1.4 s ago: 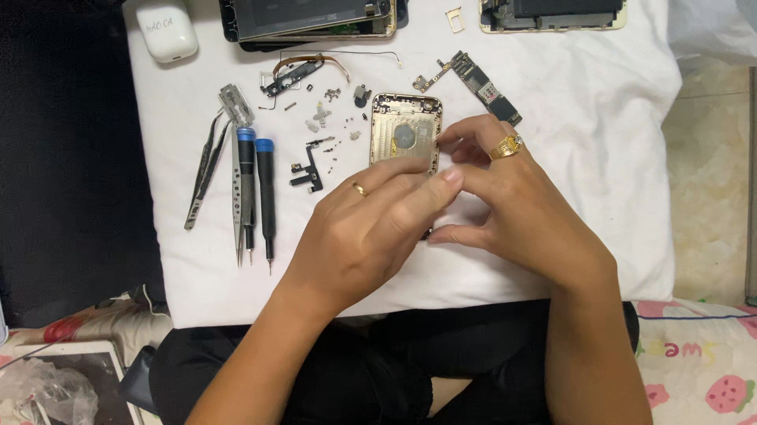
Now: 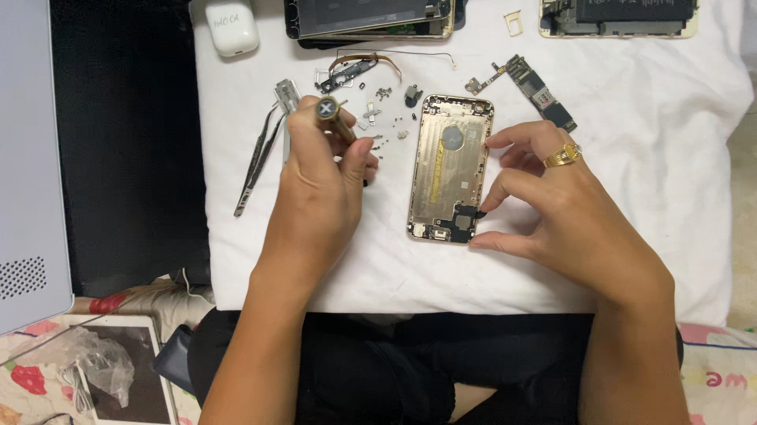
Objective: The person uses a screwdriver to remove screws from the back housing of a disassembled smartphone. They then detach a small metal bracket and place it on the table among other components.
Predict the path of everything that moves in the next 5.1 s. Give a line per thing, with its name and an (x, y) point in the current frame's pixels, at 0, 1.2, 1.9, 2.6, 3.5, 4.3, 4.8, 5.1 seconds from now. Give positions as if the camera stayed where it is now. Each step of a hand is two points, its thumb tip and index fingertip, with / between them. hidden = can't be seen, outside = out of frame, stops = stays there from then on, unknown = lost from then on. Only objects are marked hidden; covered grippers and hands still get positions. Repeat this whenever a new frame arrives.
brass screwdriver: (338, 123) hidden hidden hidden hidden (340, 135) (289, 142) (442, 194)
left hand: (360, 143)/(344, 127) (486, 249)/(510, 231) (502, 256)/(518, 252) (469, 241)/(514, 237) (488, 234)/(500, 211) (361, 148)/(348, 139) (315, 145)/(301, 146) (426, 202)/(433, 194)
right hand: (473, 246)/(493, 219) (482, 224)/(487, 212) (476, 237)/(482, 211) (478, 223)/(491, 208) (478, 236)/(482, 205) (459, 251)/(474, 202) stops

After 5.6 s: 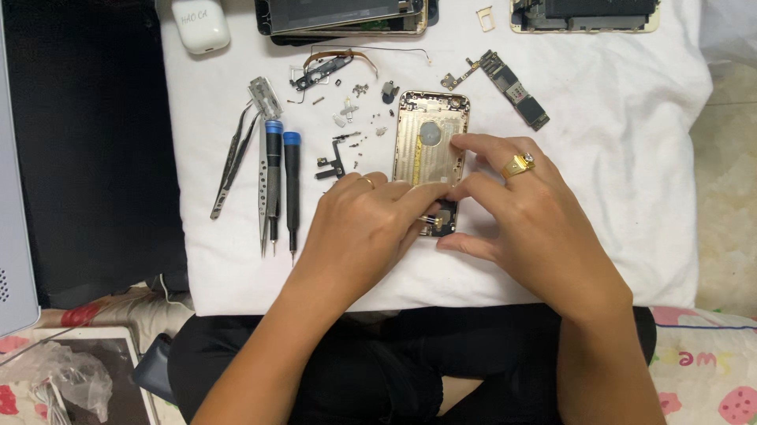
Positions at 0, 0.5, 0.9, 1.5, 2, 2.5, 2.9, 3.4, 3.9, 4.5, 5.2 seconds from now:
gold phone back housing: (428, 163) (428, 163) (428, 163) (428, 163) (428, 163) (428, 163) (428, 163) (428, 163) (427, 192) (449, 201) (457, 203)
brass screwdriver: (431, 220) (435, 220) (424, 214) (432, 224) (397, 202) (409, 232) (298, 187) (307, 172) (237, 173) (309, 166) (371, 171)
black loudspeaker module: (446, 218) (446, 218) (446, 218) (450, 221) (440, 212) (434, 214) (325, 189) (327, 174) (323, 176) hidden hidden
left hand: (421, 211)/(441, 191) (439, 209)/(431, 194) (415, 219)/(416, 206) (434, 228)/(434, 203) (432, 202)/(420, 211) (435, 246)/(425, 187) (324, 212)/(309, 175) (331, 200)/(310, 158) (261, 156)/(295, 163) (348, 178)/(329, 136) (388, 180)/(363, 143)
right hand: (441, 246)/(456, 197) (443, 246)/(458, 203) (441, 246)/(451, 198) (454, 229)/(458, 216) (445, 215)/(450, 206) (436, 204)/(451, 223) (472, 184)/(447, 181) (464, 197)/(460, 197) (437, 234)/(440, 235) (439, 247)/(442, 157) (457, 245)/(444, 174)

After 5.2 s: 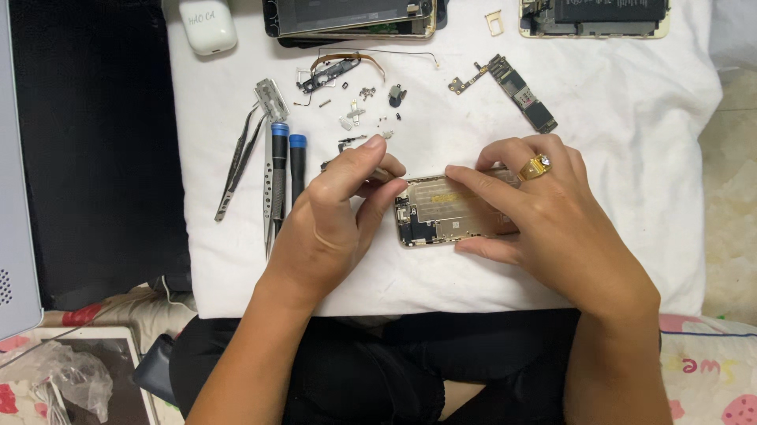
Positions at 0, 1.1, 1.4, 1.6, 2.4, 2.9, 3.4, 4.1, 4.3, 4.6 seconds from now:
brass screwdriver: (378, 175) (402, 168) (401, 164) (406, 172) (391, 158) (359, 146) (338, 156) (395, 171) (407, 189) (399, 185)
left hand: (395, 184)/(372, 147) (409, 177)/(409, 132) (406, 169)/(408, 126) (413, 172)/(419, 133) (402, 172)/(389, 119) (379, 154)/(372, 143) (371, 169)/(349, 143) (404, 192)/(393, 137) (398, 195)/(419, 160) (409, 189)/(402, 160)

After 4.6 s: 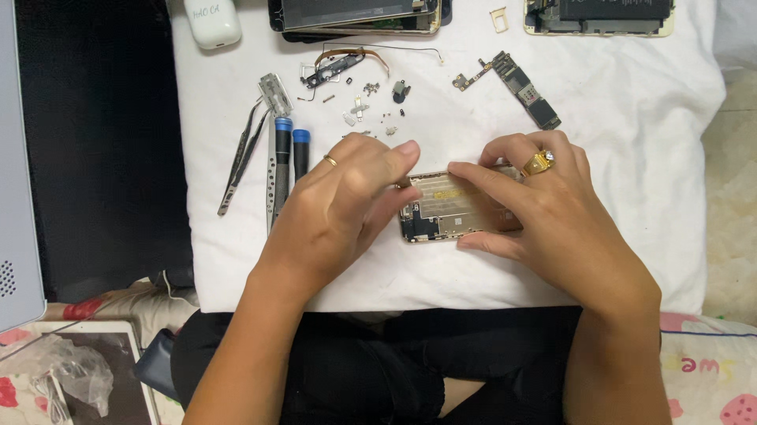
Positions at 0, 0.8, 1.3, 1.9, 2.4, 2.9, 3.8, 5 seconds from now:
brass screwdriver: (403, 181) (407, 178) (398, 167) (347, 144) (333, 148) (389, 167) hidden (401, 179)
left hand: (413, 185)/(407, 155) (411, 182)/(416, 143) (410, 180)/(396, 134) (366, 154)/(357, 133) (360, 151)/(346, 131) (398, 192)/(382, 140) (395, 187)/(396, 160) (396, 184)/(401, 153)

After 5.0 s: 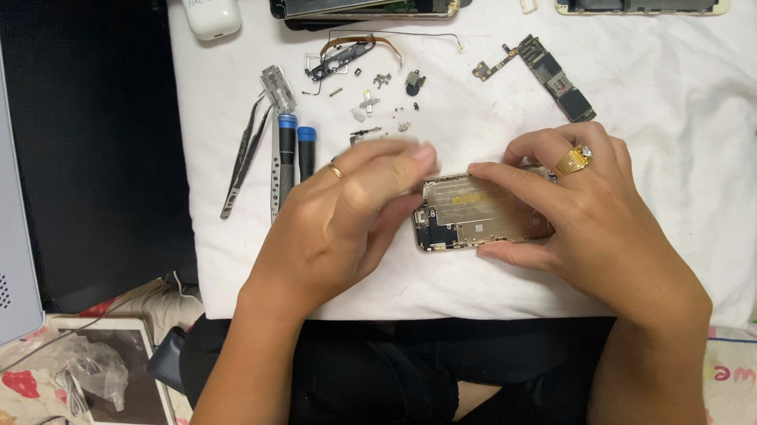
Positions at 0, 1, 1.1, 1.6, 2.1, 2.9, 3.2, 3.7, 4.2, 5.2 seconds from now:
brass screwdriver: (418, 187) (340, 124) (342, 132) (321, 137) (220, 136) (349, 208) (353, 206) (355, 206) (334, 165) (235, 159)
black curved tweezers: (245, 155) (245, 155) (245, 155) (245, 155) (250, 138) (365, 202) (367, 201) (368, 201) (362, 155) (264, 134)
tiny dark metal bracket: hidden hidden hidden hidden (419, 203) (419, 203) (419, 203) (419, 202) (398, 147) (399, 148)
left hand: (412, 190)/(418, 160) (360, 143)/(342, 117) (370, 147)/(343, 126) (353, 141)/(326, 125) (255, 161)/(236, 157) (346, 210)/(343, 203) (341, 201)/(344, 204) (343, 205)/(341, 209) (327, 167)/(327, 163) (256, 165)/(243, 178)
right hand: (482, 251)/(477, 173) (485, 251)/(477, 173) (486, 252)/(479, 172) (485, 251)/(478, 171) (487, 254)/(477, 174) (485, 253)/(477, 173) (487, 251)/(478, 175) (486, 253)/(478, 173) (468, 257)/(459, 174) (472, 251)/(448, 189)

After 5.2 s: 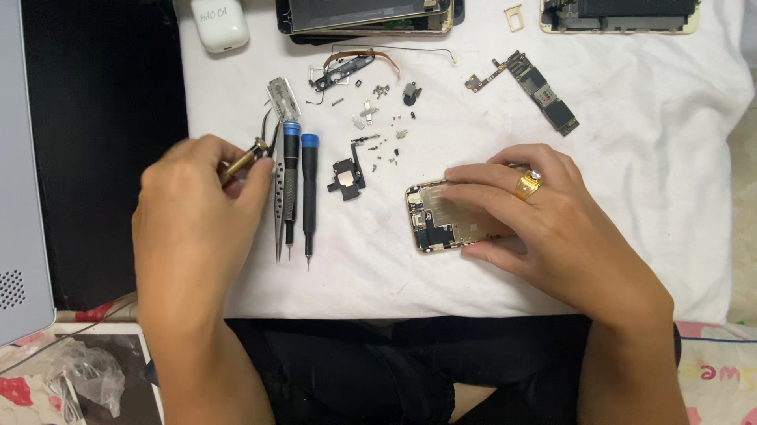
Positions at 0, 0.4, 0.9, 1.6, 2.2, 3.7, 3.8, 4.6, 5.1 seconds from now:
brass screwdriver: (240, 163) (290, 131) (394, 181) (402, 187) hidden (362, 148) (370, 146) (367, 166) (419, 204)
black curved tweezers: (269, 139) (266, 151) (262, 170) stops
left hand: (260, 168)/(247, 181) (312, 148)/(335, 160) (416, 200)/(381, 151) (422, 205)/(401, 156) (411, 204)/(428, 175) (384, 164)/(368, 137) (387, 160)/(373, 139) (389, 190)/(363, 135) (423, 221)/(413, 179)
right hand: (465, 251)/(442, 192) (464, 251)/(447, 196) (463, 248)/(450, 198) (462, 248)/(450, 200) (461, 249)/(453, 205) (462, 249)/(460, 208) (461, 248)/(459, 209) (461, 248)/(460, 210) (461, 239)/(469, 212)

